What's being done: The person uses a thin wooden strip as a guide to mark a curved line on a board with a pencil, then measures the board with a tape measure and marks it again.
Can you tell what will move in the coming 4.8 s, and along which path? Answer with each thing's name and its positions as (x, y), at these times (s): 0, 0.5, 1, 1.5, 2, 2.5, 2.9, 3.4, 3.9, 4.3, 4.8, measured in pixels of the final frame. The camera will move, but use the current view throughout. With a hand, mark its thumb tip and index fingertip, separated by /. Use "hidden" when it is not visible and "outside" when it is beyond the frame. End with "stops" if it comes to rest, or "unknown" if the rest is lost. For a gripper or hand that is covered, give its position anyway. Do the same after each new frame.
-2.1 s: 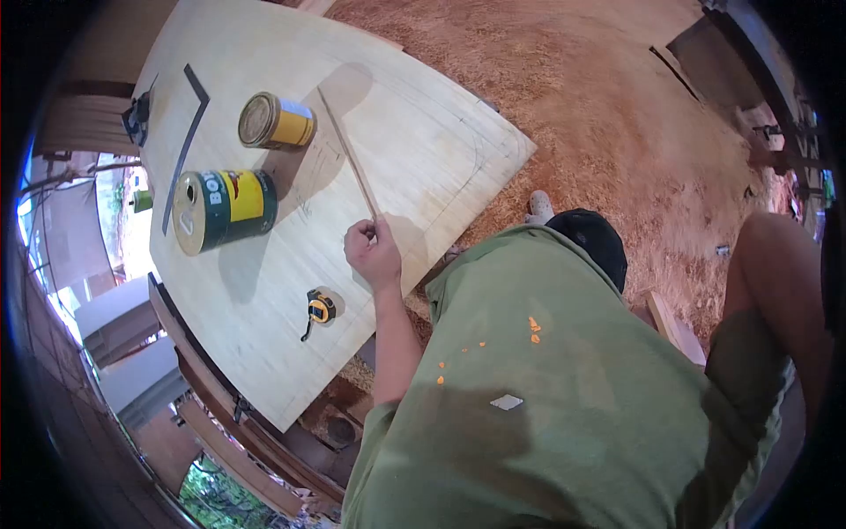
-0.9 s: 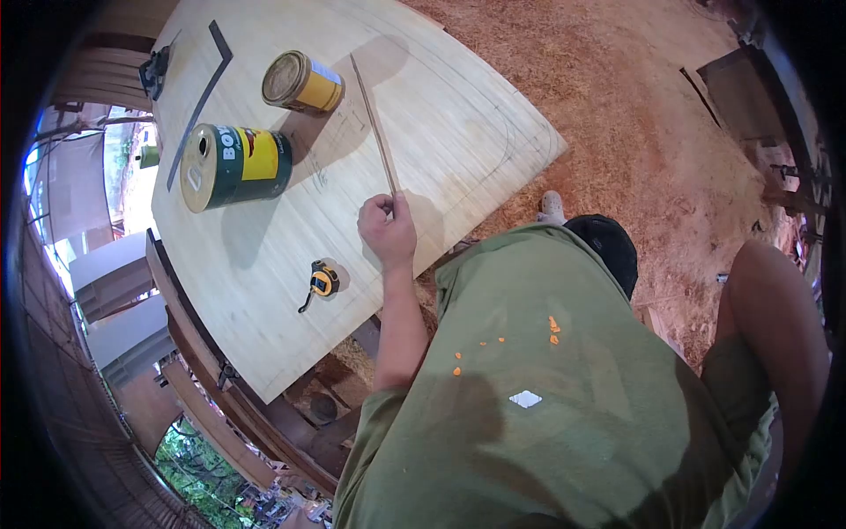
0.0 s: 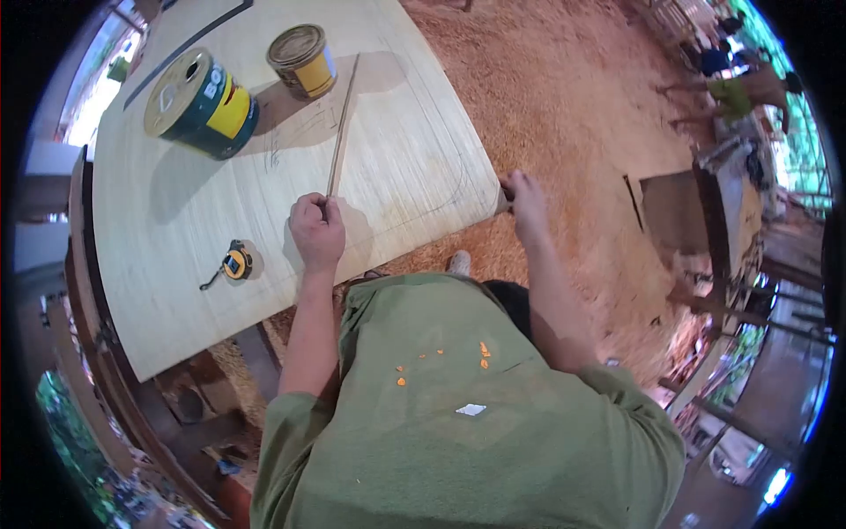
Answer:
yellow pencil: hidden hidden hidden hidden (481, 268) (394, 356) (289, 449) (319, 504) outside (344, 528) (353, 525)
left hand: (332, 200)/(326, 206) (310, 209)/(310, 210) (309, 200)/(304, 205) stops
right hand: (517, 169)/(504, 177) (500, 174)/(483, 183) (497, 174)/(483, 187) (504, 252)/(499, 252) (494, 287)/(473, 280) (378, 482)/(368, 461) (372, 501)/(360, 495) outside outside outside outside

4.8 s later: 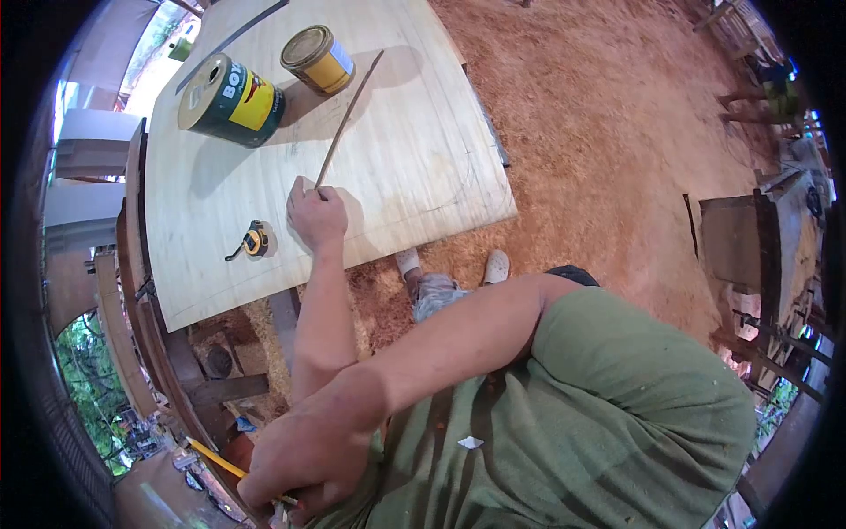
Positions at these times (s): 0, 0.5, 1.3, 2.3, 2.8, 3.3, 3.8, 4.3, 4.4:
thin wooden strip: (346, 118) (346, 119) (345, 118) (336, 125) (331, 111) (332, 123) (333, 136) (436, 200) (470, 210)
yellow pencil: (238, 472) (497, 346) (677, 336) (725, 329) (718, 351) (715, 354) (712, 357) (527, 203) (521, 201)
left hand: (321, 189)/(317, 192) (321, 190)/(316, 192) (319, 188)/(318, 193) (313, 189)/(311, 197) (321, 185)/(301, 182) unknown
right hand: (308, 522)/(271, 505) (530, 430)/(488, 401) (672, 481)/(681, 451) (670, 460)/(669, 437) (654, 462)/(649, 439) unknown

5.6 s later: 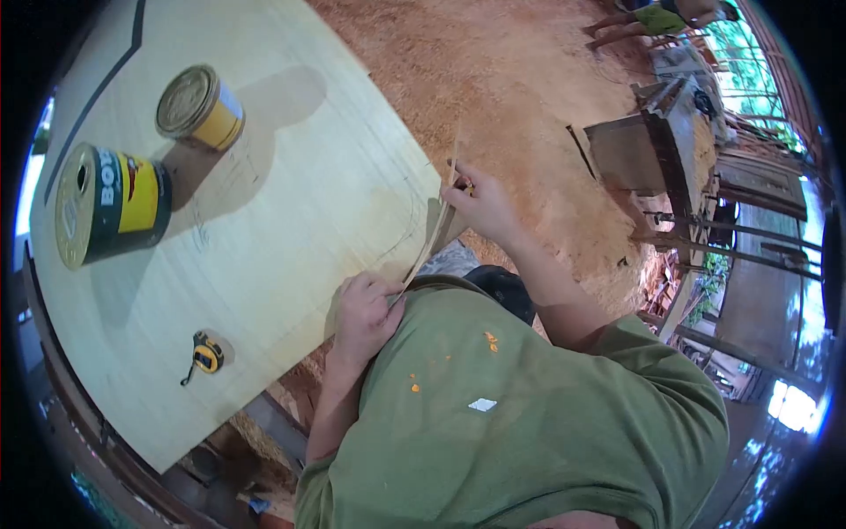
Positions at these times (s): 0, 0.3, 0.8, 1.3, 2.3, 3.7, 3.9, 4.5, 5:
thin wooden strip: (443, 212) (434, 230) (445, 243) (435, 238) (271, 194) stops
yellow pencil: (463, 185) hidden hidden hidden (535, 203) (464, 174) (399, 168) (372, 231) (375, 239)
yellow and black tape measure: (206, 354) (206, 354) (206, 354) (206, 354) (222, 366) (500, 267) (503, 259) (514, 247) (508, 250)
left hand: (401, 298)/(397, 291) (404, 298)/(399, 297) (414, 294)/(409, 300) (409, 289)/(403, 295) (213, 360)/(216, 352) (507, 245)/(500, 249) (495, 247)/(502, 253) (502, 244)/(516, 246) (498, 248)/(511, 251)
right hand: (447, 190)/(451, 170) (437, 193)/(440, 175) (441, 187)/(441, 175) (450, 182)/(443, 169) (565, 180)/(532, 189) (485, 212)/(480, 205) (418, 192)/(413, 184) (406, 228)/(386, 224) (407, 232)/(391, 226)

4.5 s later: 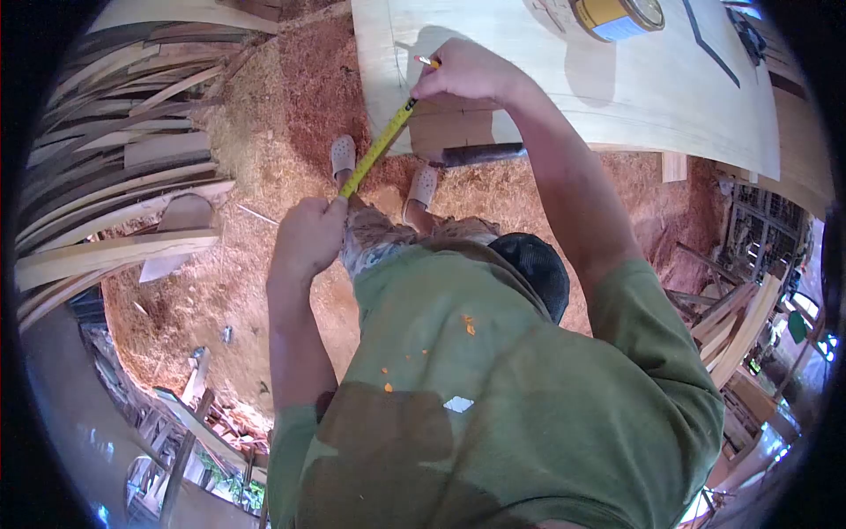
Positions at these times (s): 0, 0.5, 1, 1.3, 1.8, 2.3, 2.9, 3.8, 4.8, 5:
yellow pencil: (432, 63) (425, 59) (426, 61) (429, 63) (432, 74) (429, 72) (426, 72) (428, 71) (498, 63) (484, 86)
yellow and black tape measure: (330, 214) (331, 208) (339, 202) (353, 189) (350, 196) (347, 195) (349, 192) (358, 187) stops
left hand: (342, 198)/(329, 222) (339, 193)/(325, 216) (351, 186)/(339, 208) (377, 156)/(353, 181) (379, 153)/(354, 166) (386, 139)/(358, 173) (387, 139)/(361, 177) (393, 145)/(367, 162) stops
right hand: (416, 94)/(427, 85) (414, 91)/(424, 86) (413, 91)/(425, 81) (416, 93)/(430, 84) (420, 89)/(409, 87) (423, 91)/(412, 90) (421, 92)/(414, 88) (423, 90)/(412, 89) (466, 60)/(455, 55) (454, 97)/(459, 89)

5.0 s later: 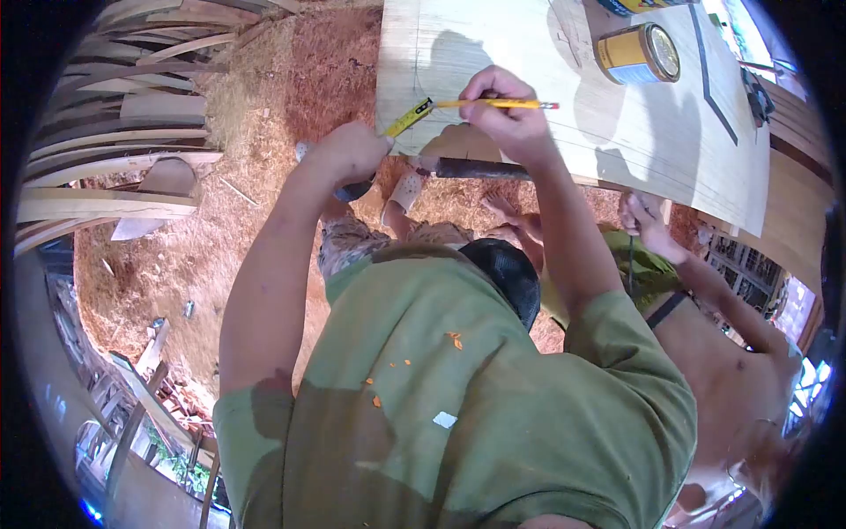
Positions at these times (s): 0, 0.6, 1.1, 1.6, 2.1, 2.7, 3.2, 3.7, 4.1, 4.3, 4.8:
thin wooden strip: (560, 21) (560, 21) (560, 21) (560, 21) (560, 21) (560, 21) (560, 21) (560, 21) (560, 21) (560, 21) (576, 1)
yellow pencil: (497, 103) (465, 134) (461, 136) (463, 132) (464, 133) (464, 132) (480, 109) (522, 146) (465, 292) (454, 288) (361, 277)
yellow and black tape measure: (353, 184) (353, 187) (351, 188) (352, 189) (292, 255) (291, 281) (268, 265) (226, 127) outside outside outside
left hand: (391, 145)/(367, 159) (390, 142)/(367, 159) (388, 142)/(371, 158) (386, 141)/(368, 156) (275, 221)/(293, 238) (280, 248)/(291, 271) (264, 228)/(266, 249) (244, 103)/(238, 110) outside outside outside
right hand: (466, 108)/(472, 102) (425, 143)/(441, 132) (420, 144)/(440, 130) (423, 140)/(436, 129) (423, 138)/(441, 130) (425, 137)/(443, 130) (442, 111)/(450, 109) (518, 125)/(502, 113) (471, 276)/(456, 265) (455, 265)/(445, 257) (381, 257)/(376, 238)

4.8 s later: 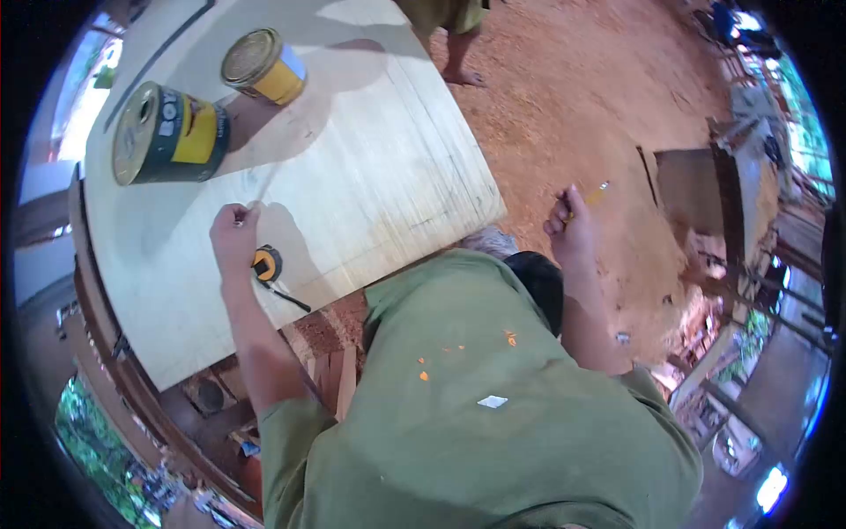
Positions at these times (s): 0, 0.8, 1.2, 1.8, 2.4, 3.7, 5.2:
thin wooden strip: (280, 156) (474, 202) (485, 192) (484, 199) stops
yellow pencil: (591, 197) (529, 169) (521, 150) (517, 139) (519, 144) (510, 155) (505, 133)
left hand: (256, 207)/(241, 211) (445, 260)/(437, 265) (473, 267)/(464, 270) (447, 285)/(447, 283) (432, 266)/(432, 258) (461, 269)/(463, 257) (436, 267)/(431, 266)
right hand: (571, 186)/(559, 194) (503, 174)/(506, 163) (492, 157)/(491, 145) (486, 149)/(487, 136) (492, 147)/(492, 145) (486, 169)/(483, 154) (483, 150)/(485, 151)

